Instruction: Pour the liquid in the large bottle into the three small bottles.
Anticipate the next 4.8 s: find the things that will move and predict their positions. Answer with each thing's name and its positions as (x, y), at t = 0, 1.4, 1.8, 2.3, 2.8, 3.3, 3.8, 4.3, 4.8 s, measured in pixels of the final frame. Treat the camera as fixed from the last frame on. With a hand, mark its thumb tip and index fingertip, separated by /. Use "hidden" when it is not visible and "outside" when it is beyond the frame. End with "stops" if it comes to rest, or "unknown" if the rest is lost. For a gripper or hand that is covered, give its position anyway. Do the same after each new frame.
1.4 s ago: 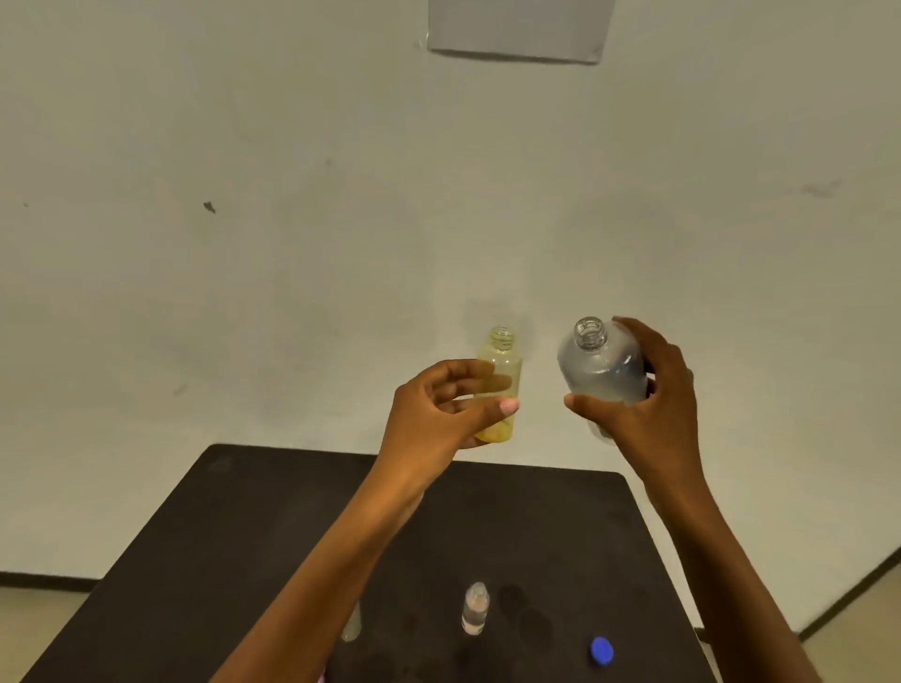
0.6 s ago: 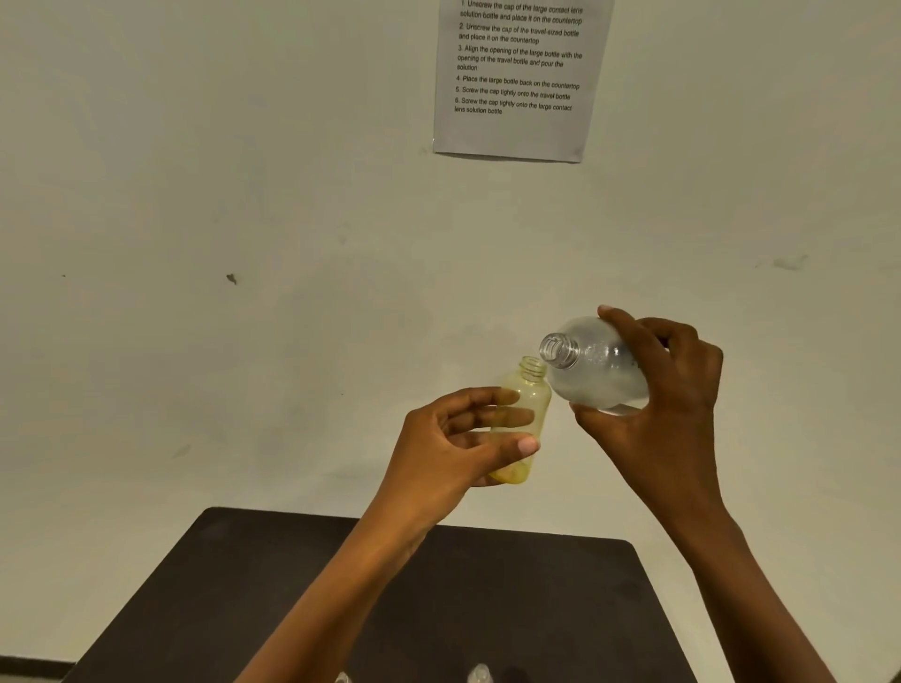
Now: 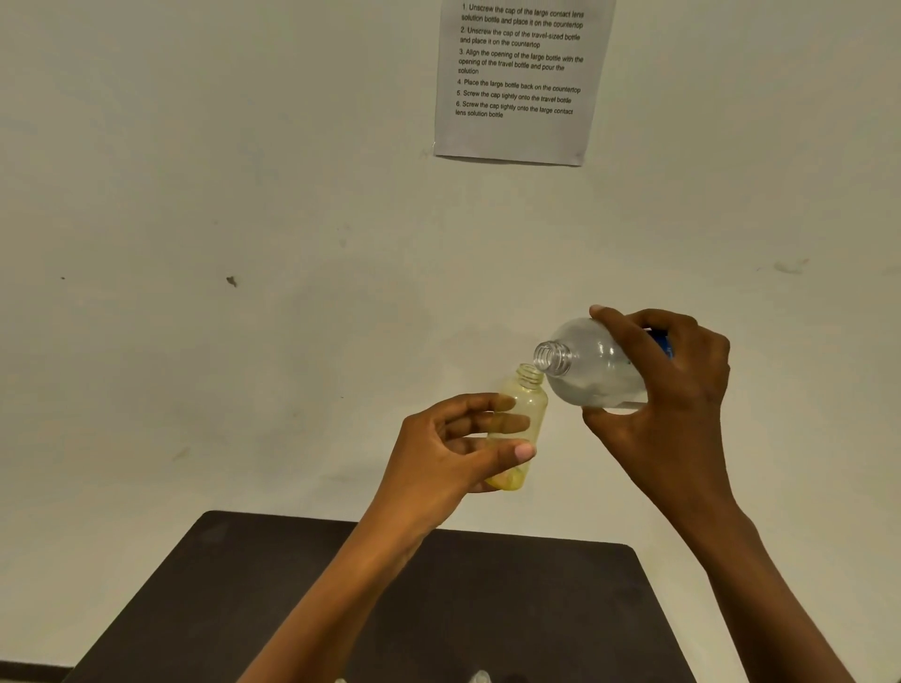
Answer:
left hand: (529, 438)/(515, 393) (527, 445)/(512, 396) (527, 446)/(512, 400) (525, 450)/(512, 405) (525, 453)/(513, 411) stops
right hand: (576, 399)/(600, 314) (586, 399)/(592, 312) (585, 400)/(593, 309) (570, 410)/(588, 321) (566, 415)/(577, 326) (569, 410)/(577, 324) (574, 406)/(576, 320) stops

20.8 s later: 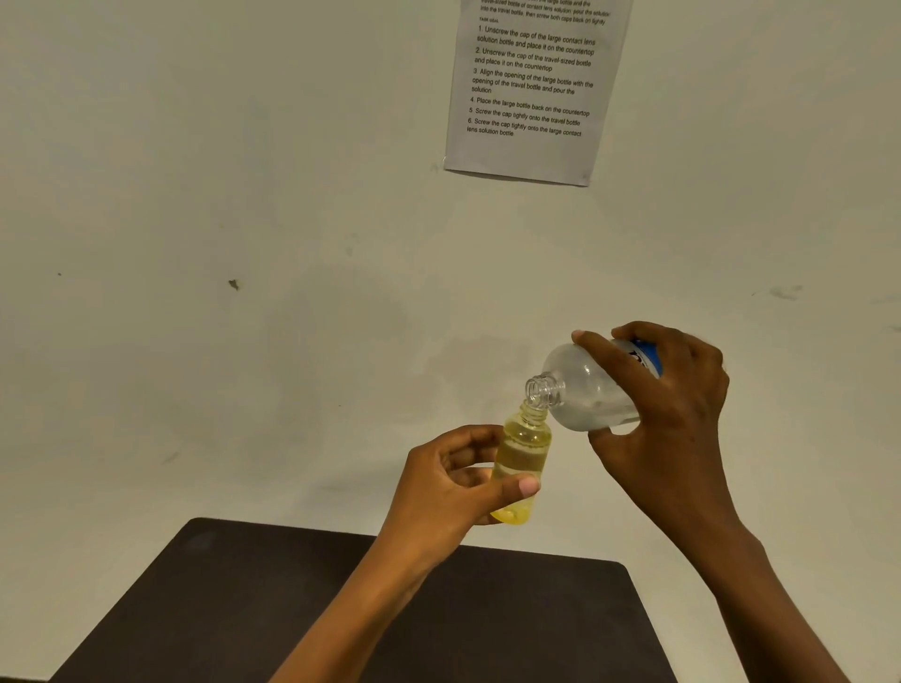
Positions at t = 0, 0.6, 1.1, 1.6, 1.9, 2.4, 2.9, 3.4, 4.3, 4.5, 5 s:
large clear bottle with blue label: (597, 384) (595, 386) (597, 386) (602, 386) (603, 385) (600, 387) (583, 427) (554, 668) outside stops
small yellow bottle: (522, 463) (521, 463) (523, 465) (528, 467) (529, 467) (528, 467) (514, 478) (449, 605) outside outside outside
left hand: (536, 474)/(517, 423) (534, 475)/(515, 424) (536, 477)/(518, 428) (541, 477)/(520, 426) (542, 478)/(522, 424) (539, 479)/(518, 427) (528, 496)/(507, 448) (460, 628)/(442, 587) outside outside outside/(362, 645)
right hand: (580, 421)/(586, 332) (582, 420)/(584, 332) (585, 422)/(585, 333) (586, 419)/(591, 331) (589, 421)/(593, 331) (587, 421)/(590, 333) (558, 461)/(575, 379) outside/(556, 625) outside stops

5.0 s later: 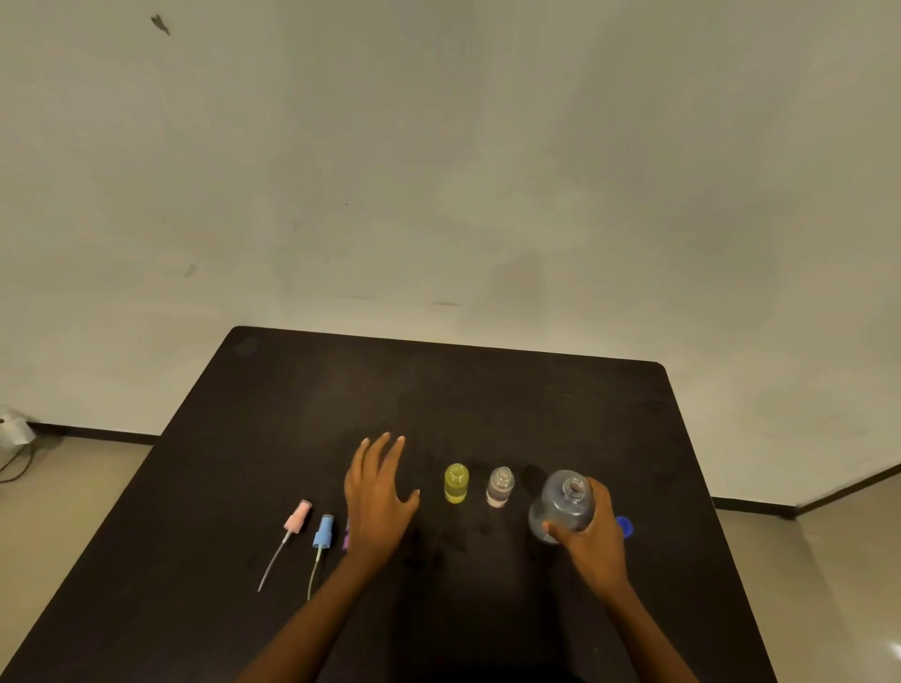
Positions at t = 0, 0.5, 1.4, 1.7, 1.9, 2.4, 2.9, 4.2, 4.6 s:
large clear bottle with blue label: (562, 507) (561, 508) (680, 316) (756, 158) (762, 112) (753, 111) (731, 117) (732, 95) (739, 85)
small pale amber bottle: (378, 481) (380, 474) (509, 279) (556, 246) (566, 242) (570, 237) (563, 246) stops
left hand: (417, 491)/(398, 434) (385, 483)/(372, 463) (534, 280)/(514, 225) (584, 250)/(566, 176) (595, 249)/(578, 171) (601, 244)/(586, 158) (589, 258)/(576, 177) (588, 249)/(576, 162) (593, 250)/(580, 160)
right hand: (542, 529)/(570, 479) (542, 532)/(573, 481) (618, 337)/(703, 252) (676, 221)/(801, 56) (683, 185)/outside (678, 179)/outside (685, 180)/outside (705, 151)/outside (714, 140)/outside

